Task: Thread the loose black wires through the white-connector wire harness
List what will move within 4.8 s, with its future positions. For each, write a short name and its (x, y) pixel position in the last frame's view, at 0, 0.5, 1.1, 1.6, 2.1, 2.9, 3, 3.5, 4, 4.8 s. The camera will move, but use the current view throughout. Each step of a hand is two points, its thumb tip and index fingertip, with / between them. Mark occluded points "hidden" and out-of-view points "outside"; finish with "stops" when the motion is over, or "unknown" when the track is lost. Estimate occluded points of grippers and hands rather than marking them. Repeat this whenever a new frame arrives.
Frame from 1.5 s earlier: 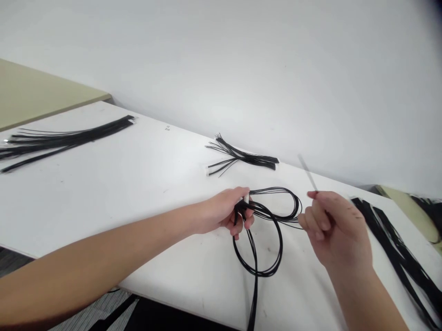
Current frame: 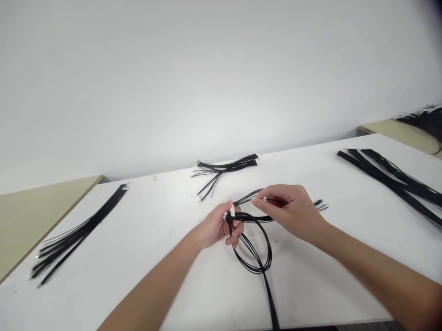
black wire harness with white connectors: (251, 227) (250, 227) (251, 232) (251, 229) (247, 215) (248, 215) (247, 213) (250, 216) (251, 221) (252, 224)
left hand: (234, 200)/(234, 223) (235, 200)/(234, 223) (239, 202)/(236, 227) (237, 198)/(239, 230) (227, 196)/(230, 211) (228, 195)/(235, 210) (226, 194)/(234, 209) (230, 196)/(239, 213) (233, 198)/(236, 219) (232, 201)/(237, 222)
right hand: (258, 202)/(259, 210) (260, 200)/(258, 209) (252, 211)/(250, 217) (252, 209)/(250, 213) (258, 205)/(258, 205) (252, 210)/(256, 212) (255, 212)/(255, 211) (285, 175)/(275, 171) (280, 169)/(277, 165) (263, 205)/(268, 211)

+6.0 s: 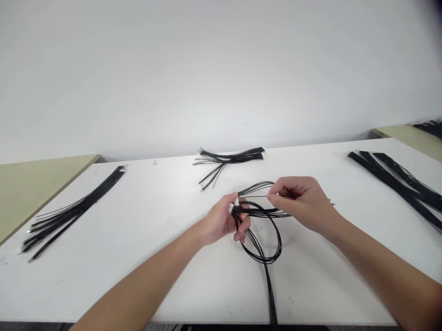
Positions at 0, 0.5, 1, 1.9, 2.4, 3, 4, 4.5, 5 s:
black wire harness with white connectors: (258, 219) (260, 225) (261, 228) (261, 227) (260, 228) (254, 206) (254, 205) (255, 209) (255, 219)
left hand: (240, 193)/(241, 216) (243, 196)/(245, 220) (246, 199)/(247, 223) (245, 200)/(245, 223) (245, 198)/(244, 222) (230, 186)/(234, 202) (232, 186)/(241, 201) (235, 189)/(247, 207) (239, 193)/(241, 215)
right hand: (272, 200)/(276, 206) (259, 199)/(258, 202) (259, 202)/(254, 205) (258, 202)/(251, 209) (257, 202)/(251, 208) (271, 192)/(271, 193) (257, 212)/(257, 217) (279, 178)/(275, 185) (307, 157)/(298, 153)

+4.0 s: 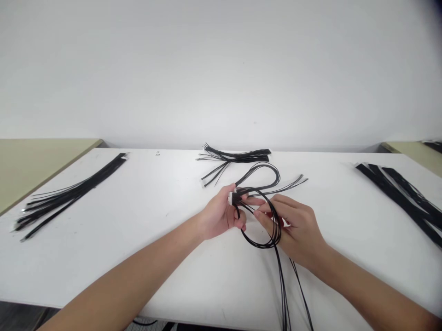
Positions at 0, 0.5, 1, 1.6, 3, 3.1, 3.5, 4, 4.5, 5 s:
black wire harness with white connectors: (258, 207) (259, 211) (259, 220) (259, 223) (258, 231) (258, 231) (259, 230) (258, 210) (263, 213) (262, 217)
left hand: (237, 184)/(245, 200) (240, 188)/(251, 208) (243, 193)/(243, 215) (246, 193)/(246, 216) (254, 198)/(248, 232) (254, 198)/(248, 233) (251, 197)/(249, 229) (234, 184)/(241, 205) (238, 185)/(249, 207) (245, 190)/(250, 215)
right hand: (261, 214)/(260, 219) (290, 180)/(285, 187) (322, 162)/(313, 156) (276, 201)/(277, 215) (266, 205)/(259, 210) (265, 206)/(259, 212) (266, 204)/(260, 207) (268, 205)/(265, 202) (264, 207)/(268, 210) (307, 182)/(300, 178)

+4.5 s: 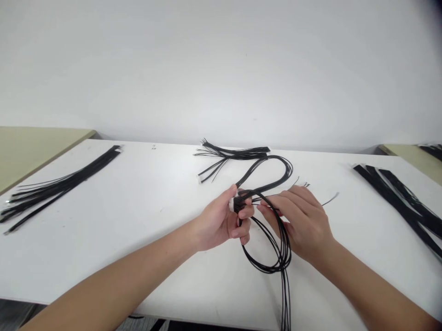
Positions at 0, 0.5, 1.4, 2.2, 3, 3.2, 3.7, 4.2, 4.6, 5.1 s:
black wire harness with white connectors: (262, 213) (262, 218) (261, 219) (256, 220) (254, 220) (254, 220) (254, 222) (254, 222) (252, 208) (252, 204)
left hand: (238, 183)/(248, 207) (244, 189)/(249, 214) (242, 188)/(246, 208) (240, 191)/(240, 214) (240, 192)/(241, 213) (239, 191)/(241, 212) (244, 195)/(237, 224) (245, 194)/(242, 221) (231, 183)/(234, 205) (230, 182)/(236, 198)
right hand: (264, 207)/(268, 210) (310, 183)/(304, 178) (349, 158)/(324, 154) (279, 209)/(276, 218) (276, 211)/(273, 220) (274, 212)/(271, 221) (264, 205)/(260, 208) (262, 204)/(257, 205) (268, 199)/(273, 203) (254, 216)/(266, 215)

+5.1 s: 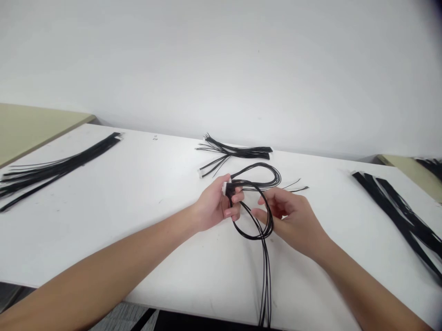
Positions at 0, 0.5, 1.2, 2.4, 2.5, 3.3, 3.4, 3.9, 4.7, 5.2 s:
black wire harness with white connectors: (252, 200) (255, 202) (256, 200) (256, 199) (256, 199) (261, 209) (260, 212) (262, 213) (259, 215) (258, 217)
left hand: (232, 176)/(237, 193) (236, 178)/(241, 195) (235, 178)/(241, 195) (235, 178)/(245, 195) (234, 178)/(243, 194) (240, 183)/(245, 204) (241, 184)/(244, 206) (243, 183)/(245, 204) (245, 184)/(247, 209) (245, 186)/(244, 208)
right hand: (254, 212)/(265, 212) (253, 213)/(258, 215) (250, 211)/(255, 210) (258, 202)/(264, 213) (260, 203)/(263, 211) (305, 175)/(308, 173) (313, 175)/(313, 172) (329, 161)/(316, 160) (276, 201)/(282, 213) (275, 196)/(274, 203)

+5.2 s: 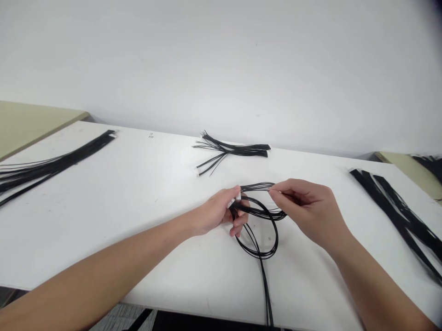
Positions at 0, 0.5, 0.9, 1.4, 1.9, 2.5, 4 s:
black wire harness with white connectors: (257, 217) (257, 220) (258, 221) (255, 223) (256, 195) (267, 202) (261, 191)
left hand: (243, 185)/(242, 208) (247, 187)/(242, 217) (247, 189)/(242, 219) (248, 192)/(240, 227) (230, 176)/(236, 193) (240, 180)/(257, 201) (234, 174)/(253, 185)
right hand: (274, 195)/(273, 202) (265, 198)/(261, 203) (268, 197)/(263, 202) (264, 199)/(260, 203) (280, 184)/(277, 182) (262, 198)/(258, 199) (276, 192)/(268, 179)

